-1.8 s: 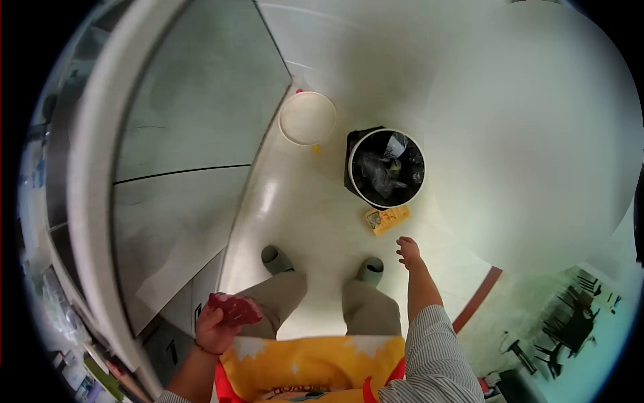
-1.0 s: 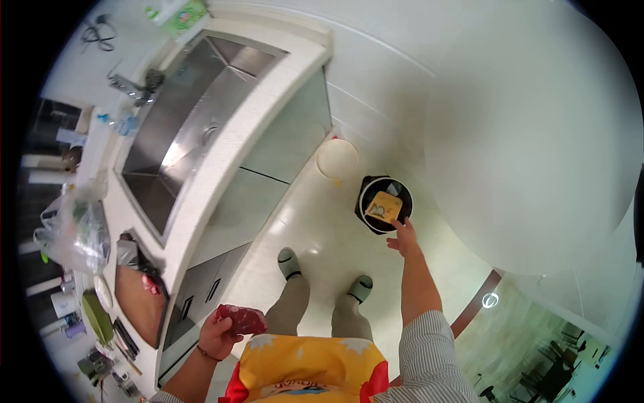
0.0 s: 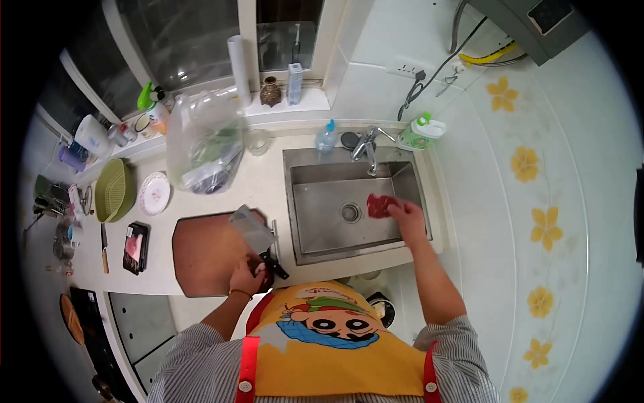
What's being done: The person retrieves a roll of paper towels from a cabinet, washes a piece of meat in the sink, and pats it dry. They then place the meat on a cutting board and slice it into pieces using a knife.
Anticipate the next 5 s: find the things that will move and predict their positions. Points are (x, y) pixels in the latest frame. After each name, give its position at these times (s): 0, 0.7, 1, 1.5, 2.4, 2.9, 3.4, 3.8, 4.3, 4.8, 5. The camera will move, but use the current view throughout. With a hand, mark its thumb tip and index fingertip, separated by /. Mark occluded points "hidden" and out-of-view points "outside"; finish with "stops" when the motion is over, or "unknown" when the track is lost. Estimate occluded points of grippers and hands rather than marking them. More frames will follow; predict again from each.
large piece of red meat: (381, 206) (389, 131) (375, 195) (364, 189) (368, 198) (354, 192) (368, 197) (378, 183) (373, 195) (368, 196) (366, 196)
small piece of red meat: (258, 269) (326, 244) (353, 190) hidden hidden hidden hidden (362, 184) (356, 184) hidden hidden
chrome faucet lever: (382, 133) (365, 141) (378, 131) stops
left hand: (264, 272)/(248, 259) (329, 239)/(328, 237) (357, 187)/(355, 182) (366, 186)/(360, 186) (357, 189)/(354, 184) (356, 179)/(358, 184) (376, 186)/(372, 181) (369, 183)/(367, 179) (361, 182)/(359, 184) (371, 188)/(363, 180) (372, 188)/(367, 183)
right hand: (389, 208)/(388, 202) (401, 126)/(392, 122) (379, 178)/(374, 179) (364, 178)/(363, 175) (369, 188)/(367, 180) (362, 191)/(358, 183) (366, 181)/(362, 182) (378, 174)/(376, 170) (373, 179)/(370, 181) (369, 181)/(364, 181) (369, 181)/(363, 181)

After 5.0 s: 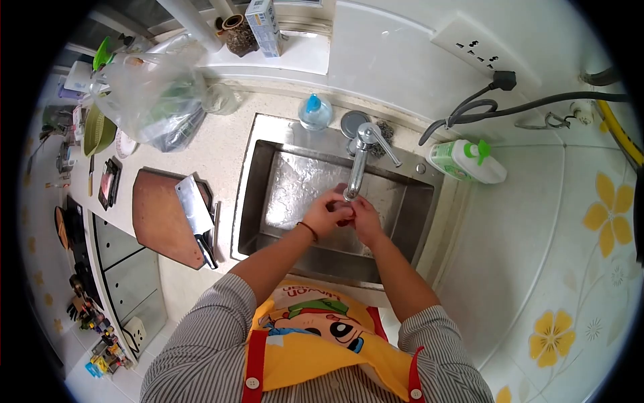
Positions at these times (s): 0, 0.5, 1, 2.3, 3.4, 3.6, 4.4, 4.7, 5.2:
large piece of red meat: (344, 212) (338, 197) (333, 196) (321, 226) (283, 225) stops
small piece of red meat: hidden hidden (396, 183) (328, 237) hidden hidden hidden hidden hidden
left hand: (348, 212)/(347, 201) (336, 195)/(338, 187) (331, 198)/(333, 189) (317, 240)/(316, 230) (61, 110)/(62, 108) (65, 91)/(66, 88) (63, 103)/(65, 102) (68, 102)/(70, 101) (64, 111)/(66, 108)
right hand: (352, 198)/(346, 193) (358, 197)/(358, 193) (388, 184)/(403, 146) (334, 232)/(339, 224) (243, 260)/(256, 267) (195, 261)/(210, 266) unknown

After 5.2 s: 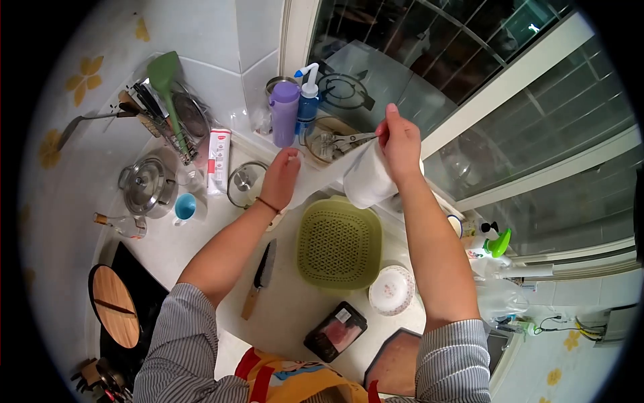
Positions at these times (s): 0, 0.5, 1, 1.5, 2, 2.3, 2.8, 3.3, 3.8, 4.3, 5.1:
large piece of red meat: (456, 363) (456, 363) (456, 363) (456, 363) (460, 363) (448, 355) (452, 357) (412, 367) stops
small piece of red meat: hidden hidden hidden hidden hidden hidden hidden (485, 375) (460, 361) (453, 369) (473, 359)
white paper towel roll: (372, 175) (373, 177) (375, 171) (386, 166) stops
white paper towel sheet: (320, 178) (310, 181) (345, 251) (370, 228) (436, 369) (426, 376) (409, 368) (420, 367) (417, 365) (413, 367) (409, 366)
left hand: (293, 162)/(296, 158) (276, 195)/(273, 191) (335, 264)/(330, 254) (372, 231)/(370, 220) (431, 373)/(436, 363) (424, 377)/(417, 376) (406, 367)/(395, 368) (414, 366)/(411, 354) (409, 366)/(408, 356) (405, 362)/(400, 361) (392, 373)/(389, 370)
right hand: (394, 105)/(385, 130) (371, 108)/(382, 128) (393, 95)/(397, 120) (449, 333)/(449, 343) (471, 367)/(470, 369) (456, 358)/(460, 356) (460, 361)/(465, 356) (433, 375)/(435, 365) (457, 359)/(460, 355) (453, 363)/(458, 360) (466, 359)/(468, 360)

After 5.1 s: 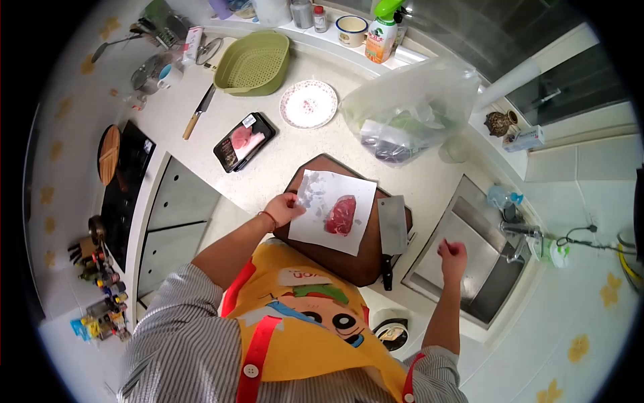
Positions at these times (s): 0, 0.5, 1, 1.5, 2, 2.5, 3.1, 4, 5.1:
small piece of red meat: (450, 247) (322, 203) stops
left hand: (302, 210)/(301, 207) (300, 210)/(304, 199) (334, 216)/(340, 193) (341, 202)/(341, 172) (337, 203)/(338, 199) (340, 239)/(352, 205) (303, 231)/(312, 220) (292, 221)/(291, 213) (312, 196)/(312, 187)
right hand: (438, 243)/(442, 248) (344, 220)/(354, 224) (357, 223)/(366, 214) (351, 229)/(359, 217) (338, 243)/(339, 226) (331, 263)/(340, 241) (353, 220)/(351, 206) (343, 196)/(342, 184) (338, 227)/(344, 213)

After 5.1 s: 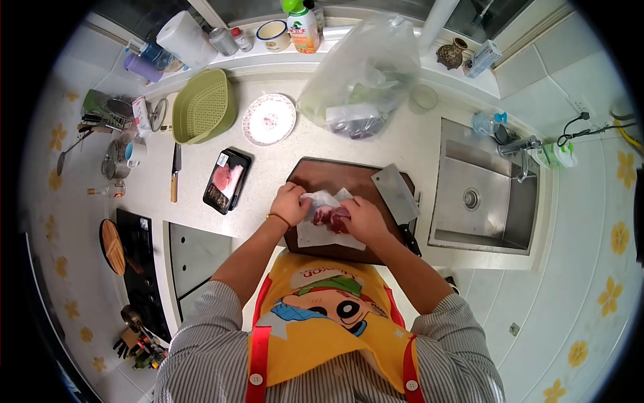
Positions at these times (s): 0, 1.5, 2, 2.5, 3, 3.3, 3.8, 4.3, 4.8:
large piece of red meat: (339, 220) (364, 221) (374, 229) (371, 226) (359, 226) (341, 244) (356, 304) (338, 233) (341, 234)
white paper towel sheet: (328, 218) (340, 244) (431, 320) (470, 314) hidden hidden hidden hidden (463, 309)
left hand: (308, 201)/(305, 193) (324, 252)/(334, 242) (347, 241)/(354, 233) (357, 243)/(358, 212) (356, 238)/(349, 219) (337, 239)/(342, 235) (340, 302)/(336, 292) (331, 237)/(336, 231) (334, 238)/(338, 230)
right hand: (344, 219)/(343, 204) (341, 242)/(343, 236) (432, 315)/(436, 315) (467, 302)/(467, 300) (405, 245)/(411, 229) (387, 233)/(397, 218) (385, 303)/(387, 291) (423, 289)/(421, 283) unknown

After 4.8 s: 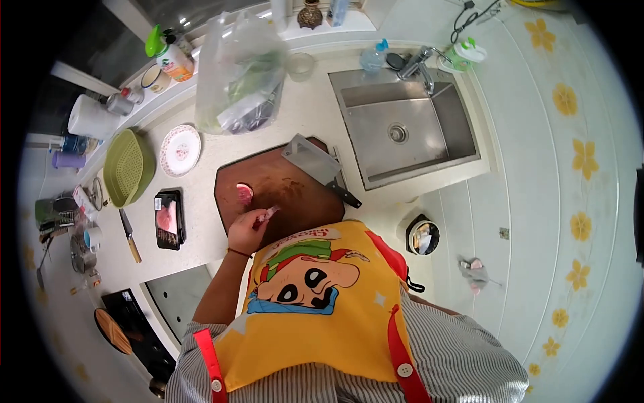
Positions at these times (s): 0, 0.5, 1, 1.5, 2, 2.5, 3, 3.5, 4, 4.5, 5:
large piece of red meat: (268, 215) (272, 218) (273, 223) (275, 221) (271, 220) (270, 211) (277, 189) (291, 190) (269, 178) (281, 193) (281, 193)
cleaver with black handle: (315, 163) (315, 163) (315, 163) (315, 163) (315, 163) (311, 163) (338, 151) (329, 163) (334, 164) (326, 166) (325, 168)
left hand: (266, 222)/(265, 212) (270, 225)/(270, 216) (272, 231)/(271, 222) (270, 231)/(269, 222) (261, 219)/(264, 213) (253, 217)/(255, 205) (277, 209)/(277, 200) (288, 200)/(279, 190) (274, 193)/(270, 181) (243, 199)/(234, 185) (254, 198)/(247, 190)

